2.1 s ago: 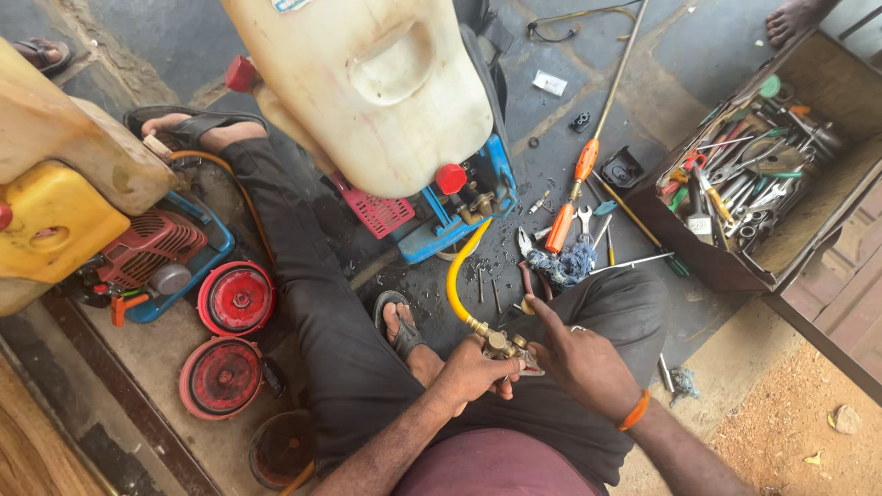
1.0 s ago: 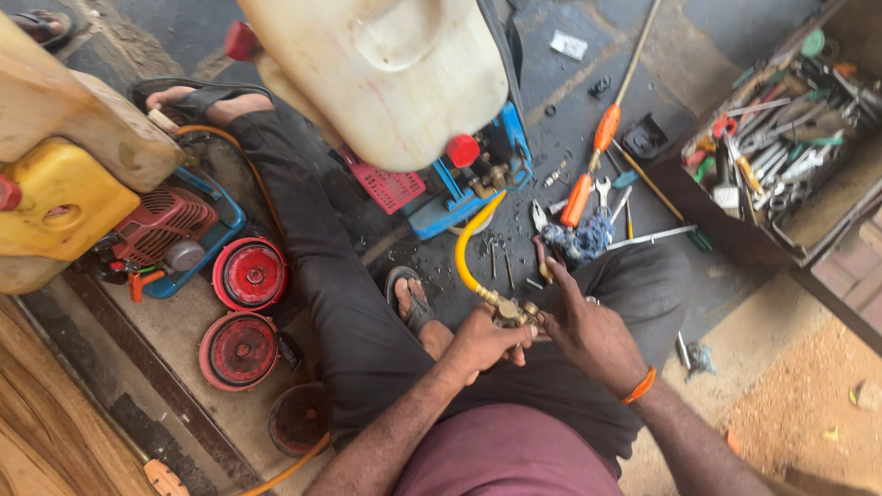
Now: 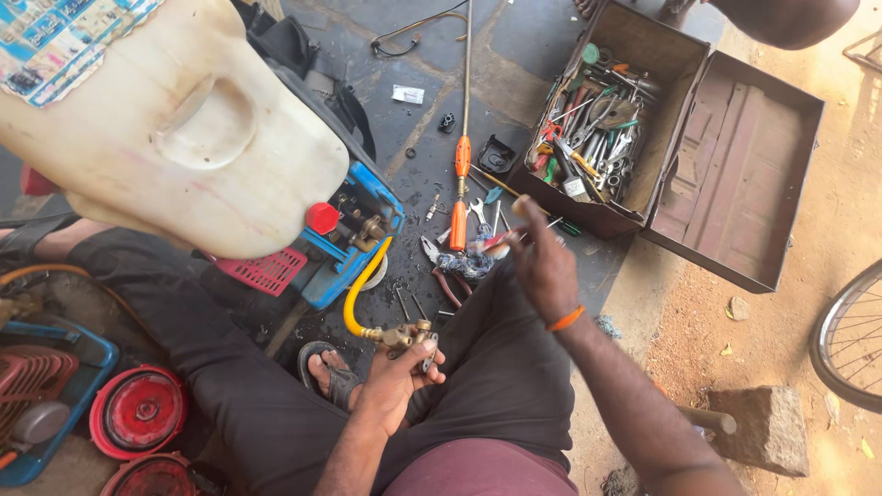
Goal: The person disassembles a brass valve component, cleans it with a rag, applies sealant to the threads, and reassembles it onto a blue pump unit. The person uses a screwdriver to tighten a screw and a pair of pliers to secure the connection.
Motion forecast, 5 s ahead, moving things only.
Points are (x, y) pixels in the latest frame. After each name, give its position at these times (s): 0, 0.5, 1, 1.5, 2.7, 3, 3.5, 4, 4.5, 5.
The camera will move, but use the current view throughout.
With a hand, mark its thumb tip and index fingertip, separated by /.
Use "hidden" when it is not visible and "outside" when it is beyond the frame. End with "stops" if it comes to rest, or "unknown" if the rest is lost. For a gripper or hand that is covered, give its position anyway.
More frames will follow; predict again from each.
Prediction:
brass valve assembly: (411, 338) (397, 303) (408, 291) (412, 292) (419, 309) (409, 305) (412, 294) (421, 303) (430, 313) (428, 309)
yellow hose: (351, 299) (343, 279) (350, 283) (347, 284) (348, 269) (345, 271) (349, 273) (347, 270) (363, 268) (365, 265)
red and white grease sachet: (496, 245) (464, 213) stops
left hand: (428, 344)/(429, 336) (401, 307)/(414, 301) (419, 296)/(422, 278) (422, 296)/(421, 279) (432, 320)/(424, 295) (413, 313)/(413, 291) (413, 301)/(414, 287) (434, 311)/(423, 291) (447, 329)/(438, 301) (442, 326)/(442, 305)
right hand: (512, 241)/(526, 201) (489, 318)/(465, 269) (436, 368)/(435, 284) (436, 363)/(436, 290) (486, 375)/(431, 330) (498, 367)/(450, 323) (458, 363)/(441, 298) (475, 350)/(438, 317) (466, 388)/(438, 327) (484, 381)/(446, 325)

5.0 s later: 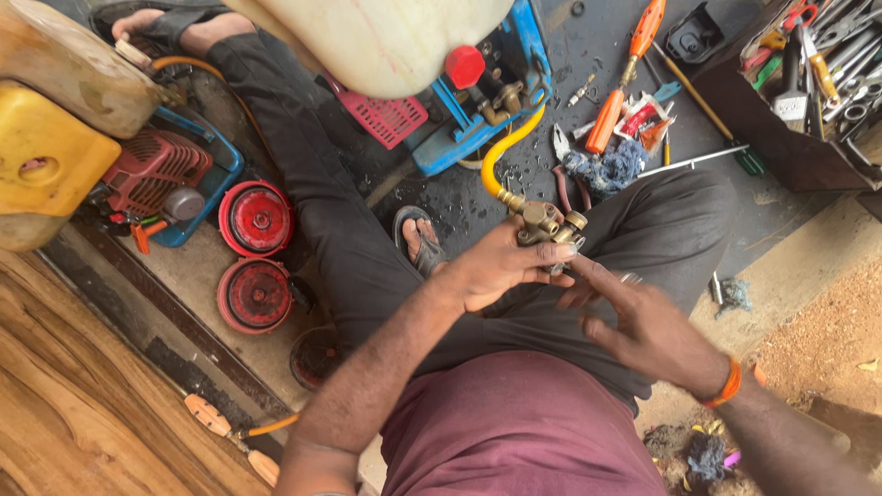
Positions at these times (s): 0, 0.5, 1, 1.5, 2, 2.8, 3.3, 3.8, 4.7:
brass valve assembly: (550, 227) (553, 232) (544, 219) (529, 227) (547, 227) (555, 232) (542, 233) (545, 234) (546, 218)
yellow hose: (492, 157) (519, 164) (494, 151) (492, 159) (498, 156) (505, 158) (510, 161) (505, 150) (508, 154)
left hand: (562, 251)/(566, 226) (552, 241)/(569, 238) (549, 237)/(556, 215) (532, 239)/(543, 225) (551, 240)/(560, 227) (562, 249)/(570, 245) (542, 244)/(565, 235) (548, 259)/(567, 235) (545, 232)/(561, 217)
right hand: (589, 323)/(564, 251) (632, 290)/(608, 257) (582, 311)/(554, 249) (605, 305)/(571, 245) (592, 310)/(569, 257) (606, 293)/(563, 249) (625, 285)/(594, 241) (590, 310)/(562, 248) (582, 303)/(566, 242)

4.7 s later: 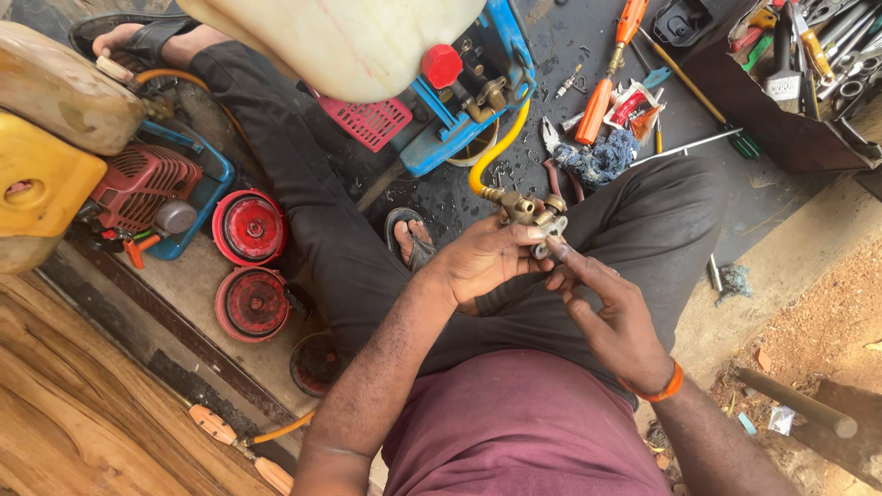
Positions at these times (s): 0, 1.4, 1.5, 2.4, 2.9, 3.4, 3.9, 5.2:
brass valve assembly: (535, 216) (499, 213) (496, 220) (512, 159) (516, 158) (502, 181) (514, 199) (490, 267)
yellow hose: (493, 153) (487, 143) (472, 150) (466, 159) (468, 152) (458, 157) (459, 171) (461, 188)
blue rag: (598, 157) (598, 157) (598, 157) (538, 200) (518, 215) (521, 229) (522, 255) (605, 113)
left hand: (533, 231)/(549, 214) (492, 231)/(518, 207) (492, 236)/(514, 213) (518, 175)/(519, 162) (517, 171)/(535, 170) (516, 184)/(518, 180) (520, 210)/(532, 200) (497, 265)/(511, 267)
right hand: (574, 301)/(555, 241) (584, 224)/(594, 169) (601, 164)/(623, 121) (515, 259)/(530, 215) (543, 292)/(520, 251) (513, 303)/(514, 248) (523, 278)/(526, 264) (525, 294)/(495, 265)

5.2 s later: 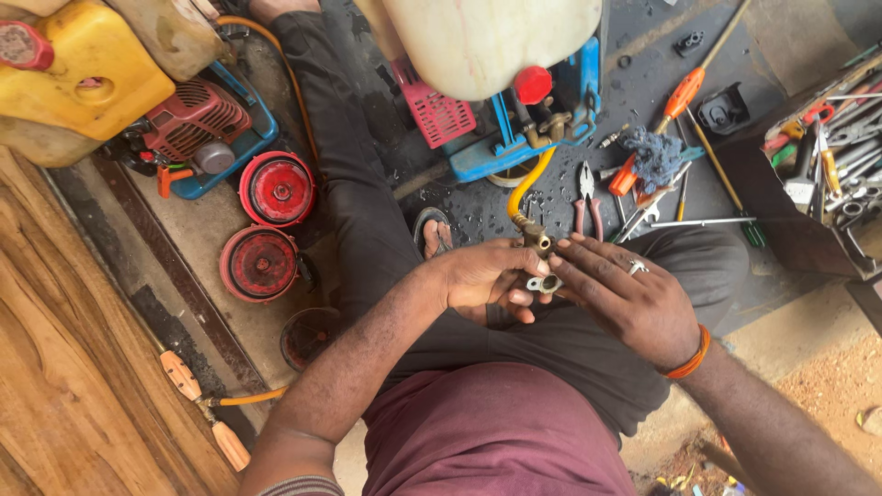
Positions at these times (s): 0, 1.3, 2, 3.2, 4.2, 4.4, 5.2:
brass valve assembly: (539, 262) (561, 219) (541, 235) (550, 139) (551, 119) stops
yellow hose: (525, 185) (546, 166) (552, 185) (583, 264) (603, 239) (595, 241) (590, 248)
left hand: (543, 263)/(552, 269) (550, 252)/(525, 165) (511, 227)/(521, 213) (518, 169)/(543, 177) (554, 120)/(581, 123) (550, 121)/(575, 118) (547, 121)/(566, 128)
right hand: (570, 292)/(554, 255) (558, 262)/(579, 234) (538, 268)/(555, 241) (570, 163)/(548, 125) (556, 101)/(553, 90) (552, 102)/(549, 90) (574, 101)/(571, 94)

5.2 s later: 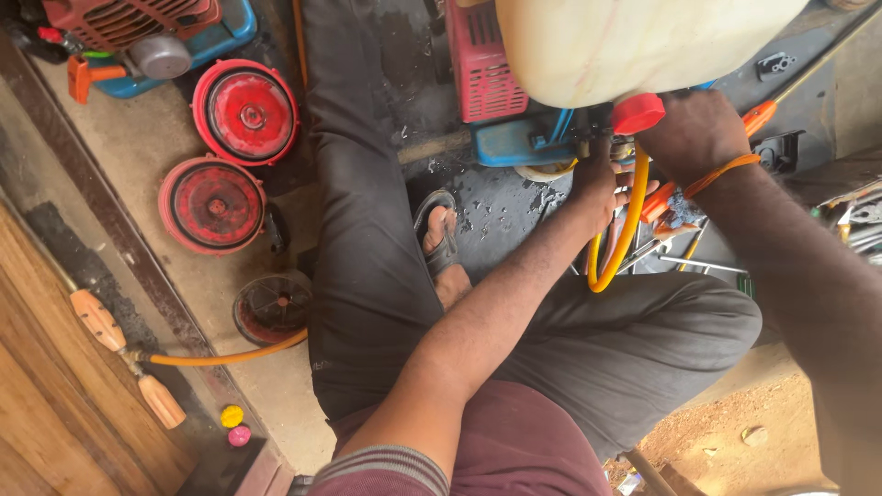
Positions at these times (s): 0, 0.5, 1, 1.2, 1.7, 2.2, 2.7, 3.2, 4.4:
brass valve assembly: (623, 149) (645, 131) (645, 131) (645, 131) (645, 131) (645, 131) hidden hidden hidden
yellow hose: (598, 285) (581, 284) (581, 284) (581, 284) (581, 284) (581, 284) (581, 284) (581, 284) (619, 199)
blue rag: (684, 211) (684, 211) (691, 201) (631, 270) (488, 239) (502, 241) (535, 193) (519, 195) (519, 195)
left hand: (605, 131)/(620, 143) (574, 160)/(587, 170) (543, 224)/(540, 226) (558, 247)/(562, 232) (486, 224)/(513, 232) (489, 225)/(497, 219) (555, 197)/(544, 167) (599, 169)/(595, 131) (566, 141)/(568, 122)
right hand: (657, 133)/(656, 122) (704, 202)/(735, 187) (705, 212)/(712, 207) (657, 288)/(680, 272) (516, 322)/(523, 291) (513, 273)/(529, 257) (631, 108)/(665, 93) (627, 118)/(660, 100) (629, 104)/(634, 109)

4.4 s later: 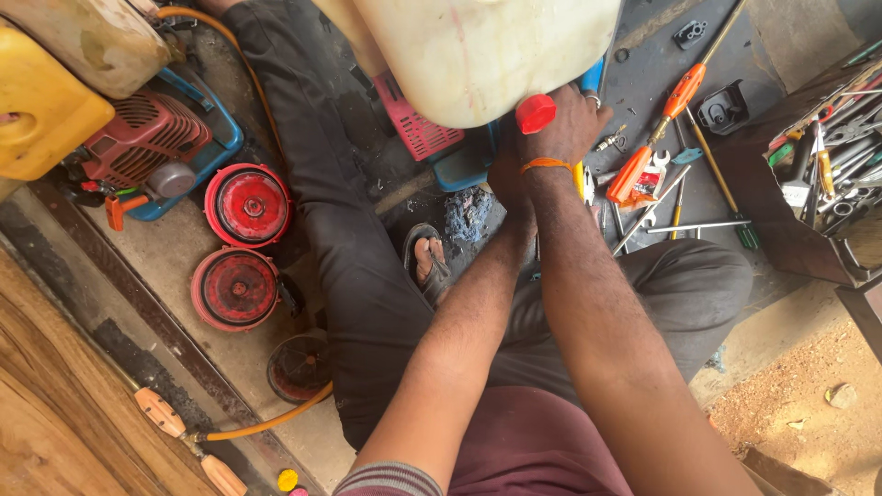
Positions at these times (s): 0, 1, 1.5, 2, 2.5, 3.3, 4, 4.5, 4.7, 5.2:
brass valve assembly: hidden (555, 109) (556, 104) (548, 103) (548, 99) (537, 91) (541, 101) (551, 108) (550, 109) (538, 86)
yellow hose: (580, 182) (583, 262) (589, 263) (584, 260) (578, 261) (571, 260) (578, 265) (583, 272) (584, 273) (574, 249)
left hand: (514, 149)/(511, 132) (526, 110)/(523, 109) (531, 87)/(527, 97) (549, 86)/(547, 99) (548, 88)/(546, 98) (548, 91)/(546, 99) (548, 88)/(546, 92) (539, 85)/(536, 87) (535, 88)/(532, 88) (500, 161)/(499, 155)
right hand: (539, 101)/(547, 103) (558, 109)/(576, 115) (558, 113)/(578, 112) (553, 112)/(565, 118) (555, 113)/(562, 119) (549, 88)/(550, 113) (542, 94)/(529, 110) (556, 97)/(545, 110) (556, 101)/(542, 108) (620, 154)/(622, 152)

